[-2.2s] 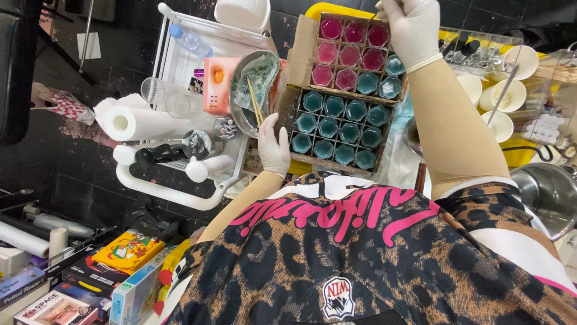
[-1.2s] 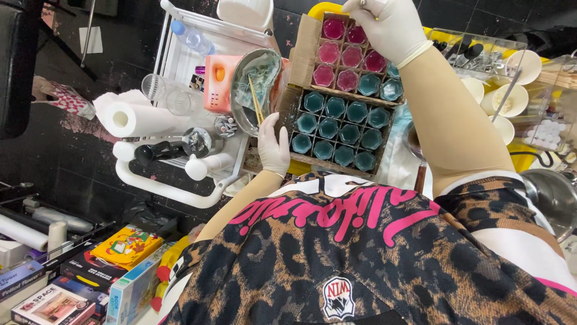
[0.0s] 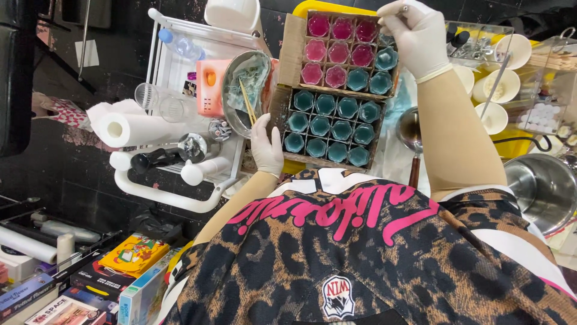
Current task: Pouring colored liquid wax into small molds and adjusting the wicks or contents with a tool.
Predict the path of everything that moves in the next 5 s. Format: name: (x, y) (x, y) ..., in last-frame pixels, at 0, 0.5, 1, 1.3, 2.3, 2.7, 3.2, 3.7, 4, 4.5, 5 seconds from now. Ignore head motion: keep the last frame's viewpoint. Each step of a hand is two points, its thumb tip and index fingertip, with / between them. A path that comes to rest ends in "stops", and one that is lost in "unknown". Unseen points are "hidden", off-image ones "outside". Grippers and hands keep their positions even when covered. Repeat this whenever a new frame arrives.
thin metal tool: (397, 13) (396, 16) (406, 20) (401, 21) (423, 16) (419, 21) (450, 28) (413, 49) (414, 43) (408, 40) (411, 44)
right hand: (387, 16)/(382, 14) (381, 18)/(377, 16) (391, 17)/(388, 17) (390, 17)/(386, 16) (422, 13)/(418, 10) (424, 13)/(419, 9) (450, 16)/(448, 15) (409, 46)/(405, 45) (410, 41)/(406, 40) (404, 41)/(398, 39) (405, 44)/(402, 41)

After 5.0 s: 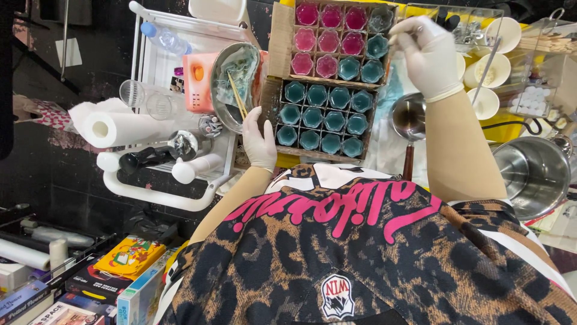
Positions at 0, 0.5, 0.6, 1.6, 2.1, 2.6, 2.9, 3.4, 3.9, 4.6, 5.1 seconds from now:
thin metal tool: (404, 34) (411, 30) (408, 32) (408, 35) (407, 41) (412, 39) (413, 39) (397, 44) (405, 42) (405, 71) (403, 66)
right hand: (398, 35)/(395, 32) (409, 25)/(406, 24) (409, 25)/(406, 25) (412, 26)/(409, 25) (409, 32)/(408, 29) (409, 34)/(408, 28) (410, 33)/(408, 29) (392, 42)/(389, 42) (399, 42)/(397, 39) (405, 67)/(405, 63) (398, 63)/(396, 59)

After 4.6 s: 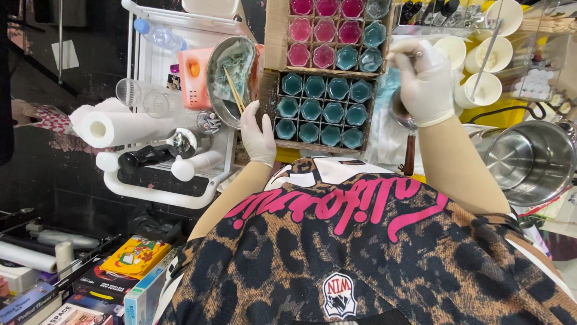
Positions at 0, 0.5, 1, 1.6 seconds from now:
thin metal tool: (401, 56) (399, 51) (395, 51) (388, 57)
right hand: (401, 51)/(400, 48) (394, 49)/(391, 44) (387, 49)/(384, 47) (383, 58)/(380, 53)

